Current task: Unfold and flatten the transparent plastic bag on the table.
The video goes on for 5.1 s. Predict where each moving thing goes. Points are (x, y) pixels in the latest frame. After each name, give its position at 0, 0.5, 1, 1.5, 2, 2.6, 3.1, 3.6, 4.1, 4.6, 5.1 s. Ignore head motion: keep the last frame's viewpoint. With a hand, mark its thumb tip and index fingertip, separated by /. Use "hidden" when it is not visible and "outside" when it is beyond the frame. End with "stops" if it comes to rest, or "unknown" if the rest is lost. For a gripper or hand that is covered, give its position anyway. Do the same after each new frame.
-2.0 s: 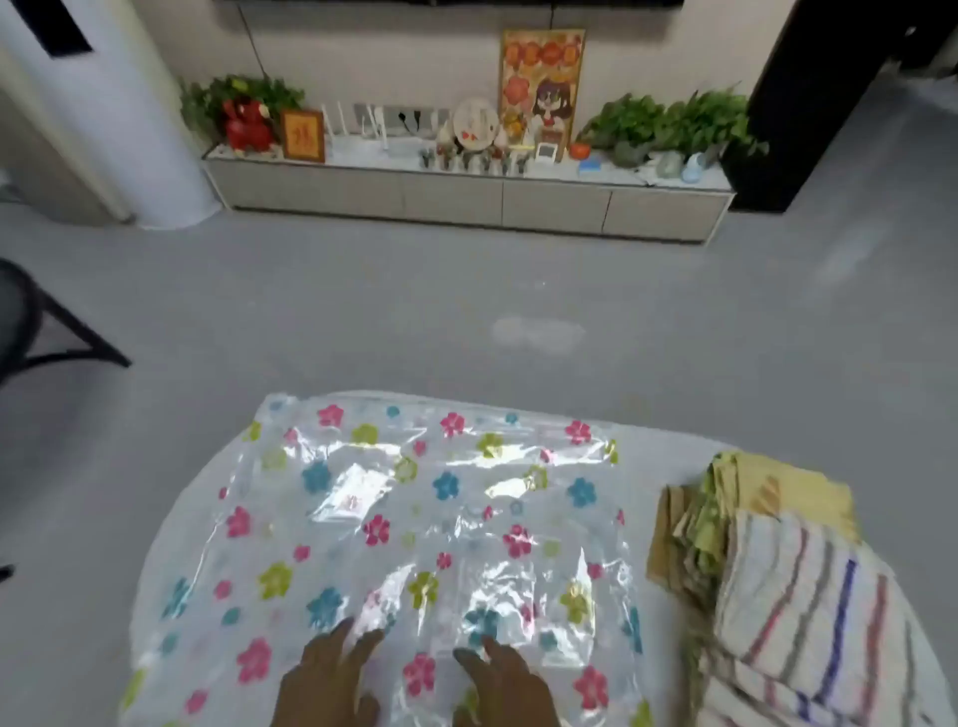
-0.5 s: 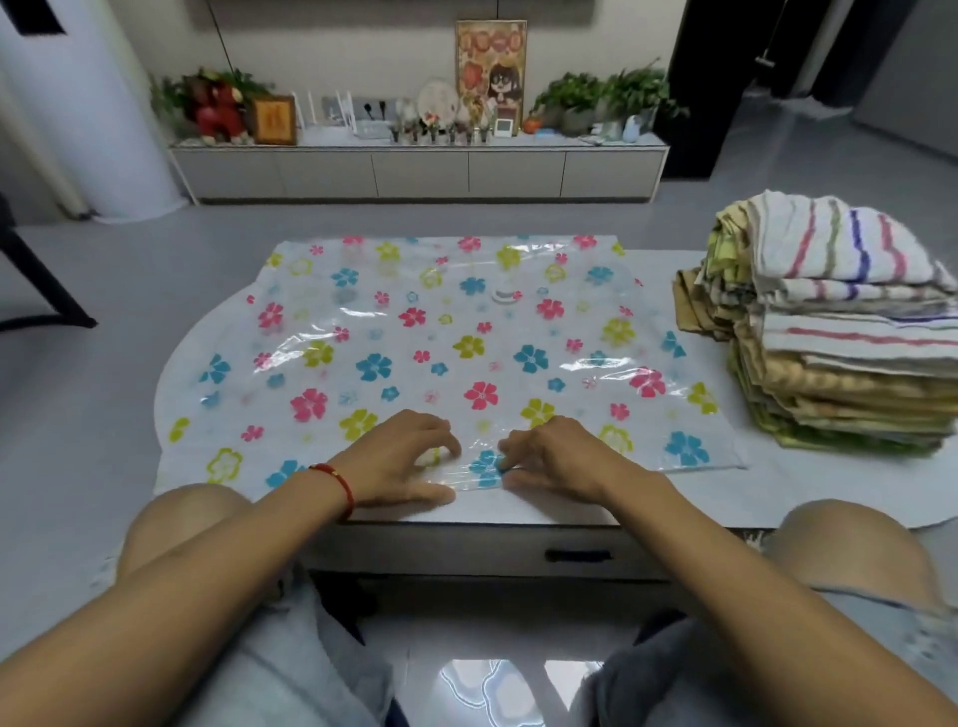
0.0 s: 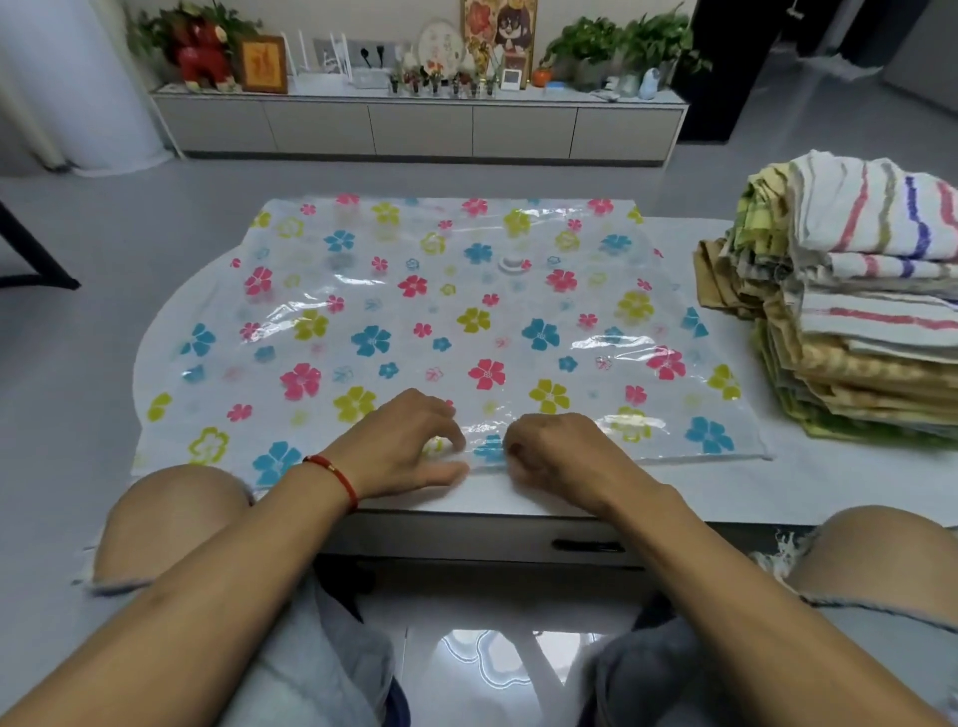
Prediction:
left hand: (470, 463)/(467, 443) (483, 444)/(484, 442) (469, 442)/(466, 454) (479, 412)/(481, 413) (443, 394)/(484, 381) (491, 441)/(499, 375) (492, 453)/(487, 348) (486, 459)/(477, 340) (484, 446)/(465, 324) (468, 445)/(461, 326) (451, 402)/(491, 362)
right hand: (521, 455)/(518, 458) (517, 442)/(515, 441) (508, 436)/(507, 431) (486, 420)/(474, 452) (487, 449)/(470, 468) (531, 483)/(508, 424) (532, 415)/(543, 358) (579, 416)/(595, 388) (615, 456)/(634, 406) (700, 458)/(716, 378) (467, 473)/(452, 432)

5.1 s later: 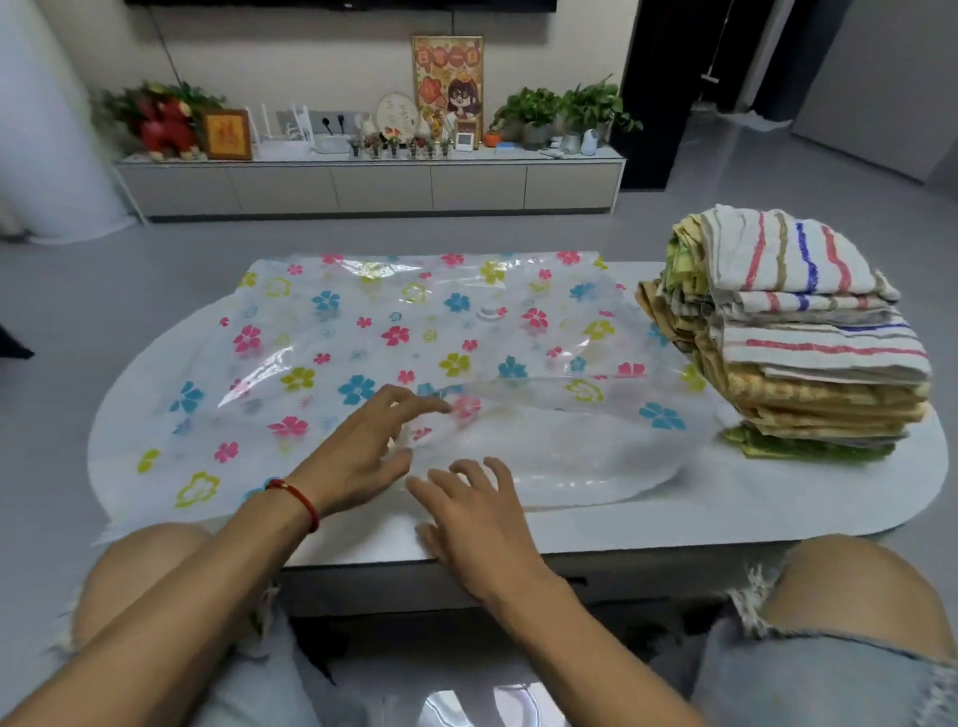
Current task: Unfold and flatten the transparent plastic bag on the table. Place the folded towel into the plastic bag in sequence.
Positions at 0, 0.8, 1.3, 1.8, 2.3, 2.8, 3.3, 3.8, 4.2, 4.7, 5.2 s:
clear flower-print plastic bag: (419, 375) (441, 374) (442, 369) (456, 382) (447, 381) (443, 373) (364, 393) (352, 406) (370, 383) (400, 363) (338, 387)
white towel with red and blue stripes: (793, 261) (793, 261) (793, 261) (793, 261) (793, 261) (793, 261) (793, 261) (793, 261) (793, 261) (820, 244) (805, 251)
left hand: (414, 449)/(449, 409) (369, 419)/(392, 391) (297, 358)/(346, 346) (271, 383)/(323, 367) (250, 433)/(304, 419) (264, 399)/(321, 377) (424, 385)/(463, 329) (433, 415)/(465, 331) (481, 389)/(491, 287) (486, 371)/(492, 266) (443, 389)/(453, 315)
right hand: (432, 518)/(417, 478) (380, 464)/(351, 451) (406, 537)/(387, 513) (368, 535)/(336, 524) (295, 503)/(262, 486) (396, 474)/(400, 438) (427, 448)/(438, 401) (560, 430)/(550, 405) (872, 311)/(880, 302) (832, 279)/(839, 259) (799, 231)/(760, 236)

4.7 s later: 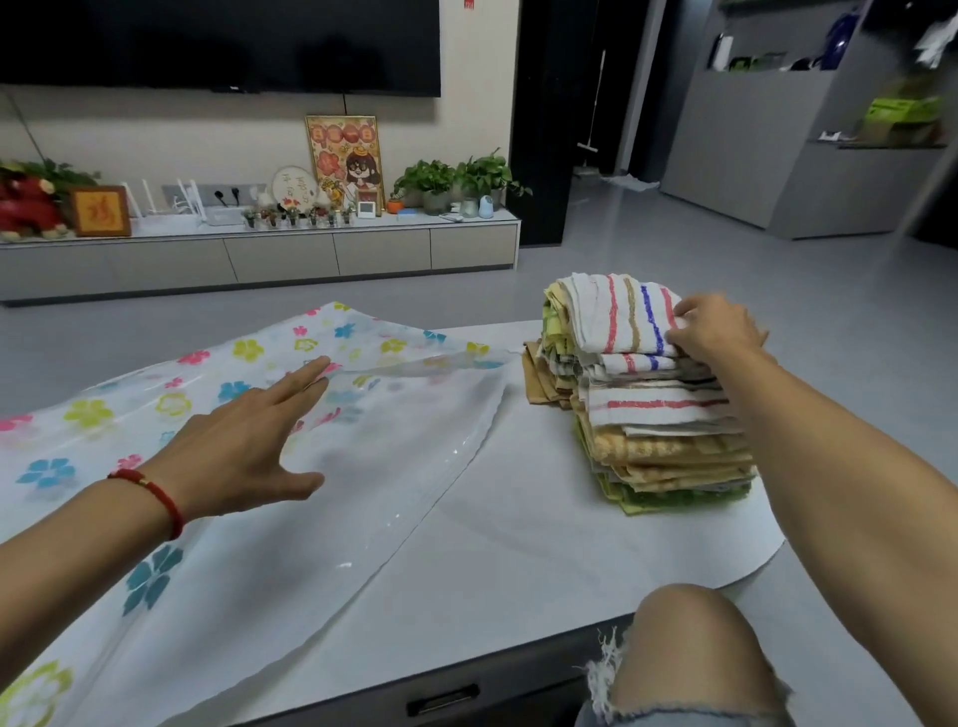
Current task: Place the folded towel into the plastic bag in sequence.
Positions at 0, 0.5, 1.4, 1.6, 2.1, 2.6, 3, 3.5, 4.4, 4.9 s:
clear flower-print plastic bag: (225, 480) (154, 515) (174, 464) (170, 447) (170, 459) (208, 472) (227, 461) (194, 490) (147, 470) (156, 478)
white towel with red and blue stripes: (629, 321) (580, 346) (329, 386) (331, 381) (326, 366) (332, 371) stops
white towel with pastel stripes: hidden (636, 341) (636, 341) (636, 341) (636, 341) (636, 341) (617, 334) (576, 385) (241, 424) (239, 408)
left hand: (335, 472)/(335, 357) (293, 496)/(304, 410) (230, 446)/(240, 309) (227, 437)/(229, 302) (232, 428)/(236, 295) (286, 418)/(282, 297) (292, 415)/(290, 296) (249, 424)/(257, 379) (171, 407)/(212, 308) (183, 411)/(221, 314)
right hand: (673, 335)/(677, 316) (621, 304)/(593, 308) (330, 396)/(349, 371) (338, 385)/(363, 359) (340, 407)/(342, 383) (594, 352)/(588, 348) (661, 336)/(676, 325) (587, 349)/(561, 336) (221, 444)/(231, 425) (209, 447)/(235, 433)

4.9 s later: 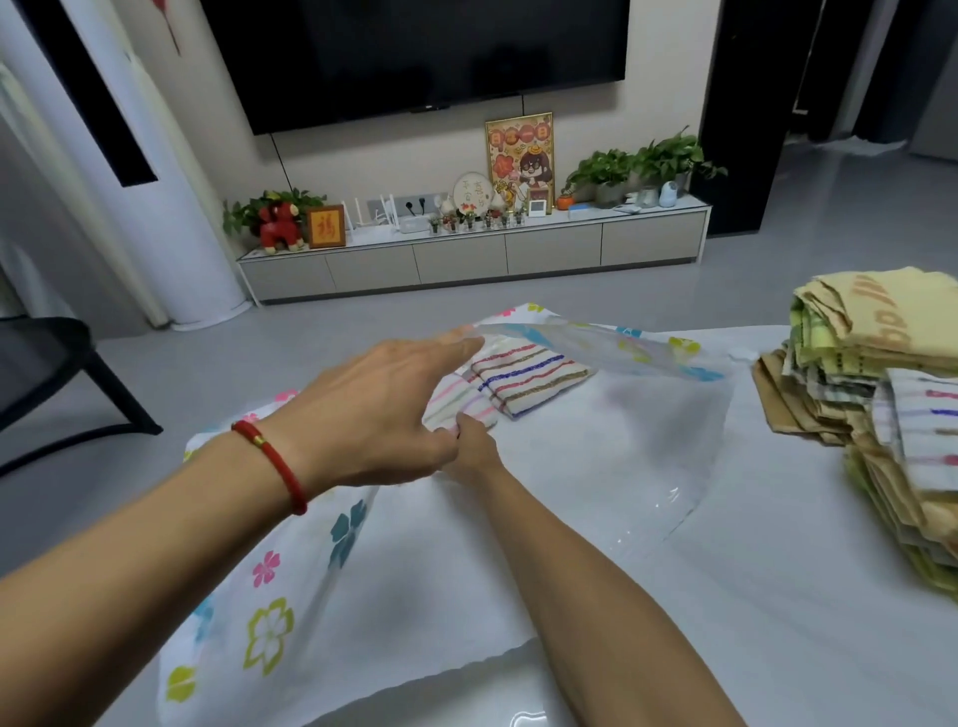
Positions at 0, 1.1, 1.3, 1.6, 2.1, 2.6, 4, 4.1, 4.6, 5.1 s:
clear flower-print plastic bag: (434, 487) (466, 498) (451, 507) (455, 517) (402, 526) (421, 512) (418, 500) (419, 501) (413, 509) (444, 518)
white towel with pastel stripes: (454, 408) hidden hidden hidden (418, 421) (418, 421) (418, 421) (418, 421) (416, 417) (445, 426)
white towel with red, brown and blue stripes: (925, 427) outside outside outside (824, 629) (555, 607) (319, 456) (319, 457) (315, 469) (315, 469)
left hand: (460, 424)/(486, 324) (574, 429)/(591, 326) (538, 470)/(566, 375) (533, 504)/(554, 435) (464, 661)/(450, 602) (330, 644)/(389, 482) (302, 590)/(324, 380) (301, 595)/(324, 382) (309, 595)/(321, 386) (425, 537)/(444, 415)
right hand: (432, 444)/(451, 432) outside outside outside (827, 530)/(770, 490) (594, 557)/(561, 503) (312, 521)/(290, 488) (326, 517)/(302, 478) (421, 475)/(409, 444) (538, 529)/(528, 503)

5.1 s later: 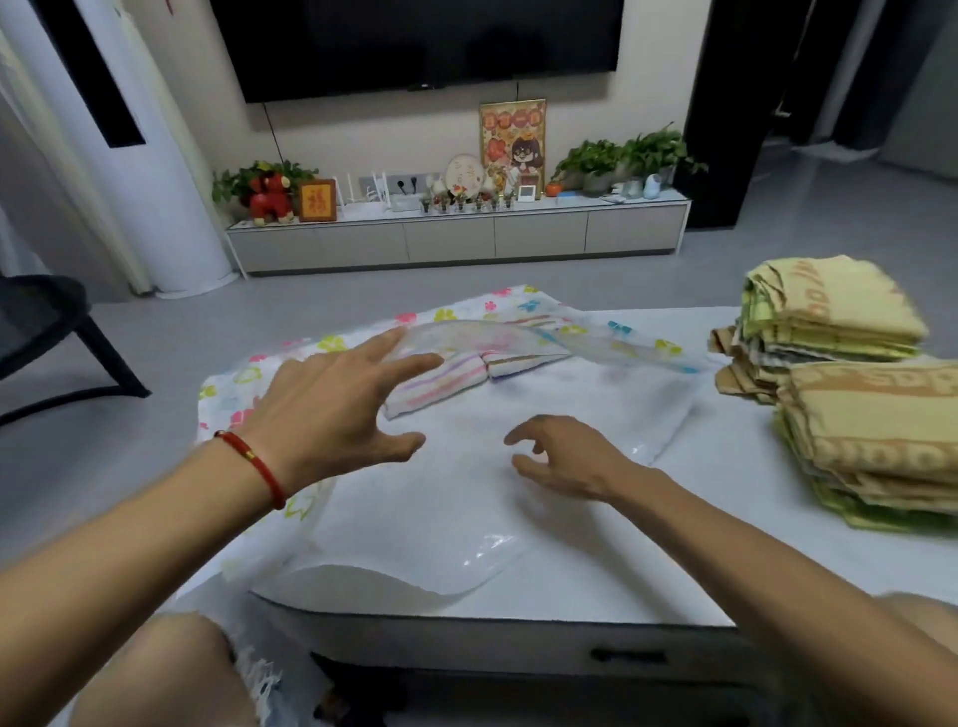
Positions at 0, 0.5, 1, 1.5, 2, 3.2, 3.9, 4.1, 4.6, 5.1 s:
clear flower-print plastic bag: (442, 427) (439, 437) (439, 441) (417, 423) (429, 381) (444, 405) (517, 380) (518, 386) (456, 415) (429, 422)
yellow towel with brown lettering: (876, 420) (894, 415) (924, 422) (635, 428) (496, 319) (534, 333) stops
yellow towel with orange lettering: (835, 297) (835, 297) (835, 297) (835, 297) (835, 297) (835, 297) (818, 293) (816, 295) (839, 355) (551, 439)
left hand: (426, 440)/(443, 347) (530, 457)/(551, 391) (530, 380)/(547, 298) (473, 359)/(527, 242) (464, 331)/(517, 206) (535, 374)/(561, 275) (582, 346)/(603, 252) (578, 353)/(601, 259) (514, 396)/(536, 328) (437, 398)/(442, 321)
right hand: (515, 458)/(507, 440) (919, 407)/(937, 390) (939, 419)/(953, 387) (671, 420)/(628, 364) (526, 340)/(515, 297) (781, 377)/(759, 375) (841, 314)/(876, 290) (833, 315)/(855, 276) (888, 297)/(837, 293) (574, 430)/(553, 387)

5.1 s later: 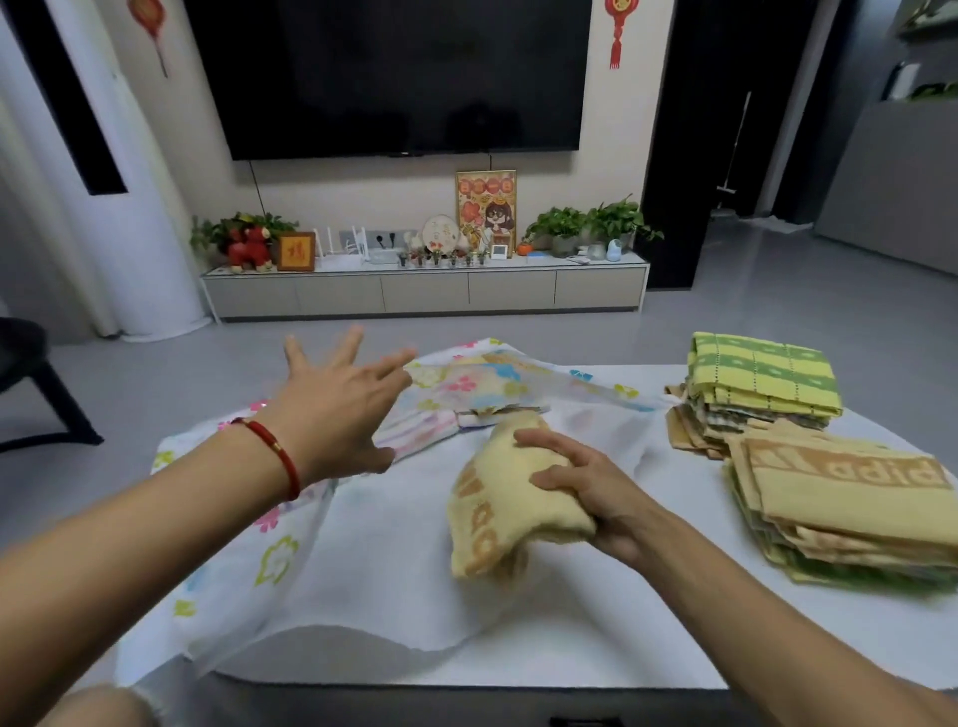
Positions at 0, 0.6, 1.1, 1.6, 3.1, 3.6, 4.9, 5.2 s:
clear flower-print plastic bag: (389, 480) (391, 446) (397, 436) (377, 475) (412, 509) (384, 515) (407, 451) (410, 475)
yellow towel with orange lettering: (509, 498) (405, 394) (404, 399) (411, 420) stops
yellow towel with brown lettered band: (850, 484) (850, 484) (850, 484) (850, 484) (818, 504) (500, 576) (292, 457) hidden
left hand: (397, 455)/(406, 379) (387, 414)/(403, 297) (385, 415)/(400, 298) (417, 454)/(438, 354) (476, 512)/(488, 448) (379, 626)/(391, 508) (298, 526)/(321, 367) (376, 507)/(396, 390)
right hand: (532, 488)/(512, 445) (419, 397)/(401, 369) (408, 408)/(436, 388) (473, 480)/(456, 472) (825, 484)/(794, 450) (521, 557)/(504, 512) (297, 502)/(303, 441) (406, 524)/(392, 492)

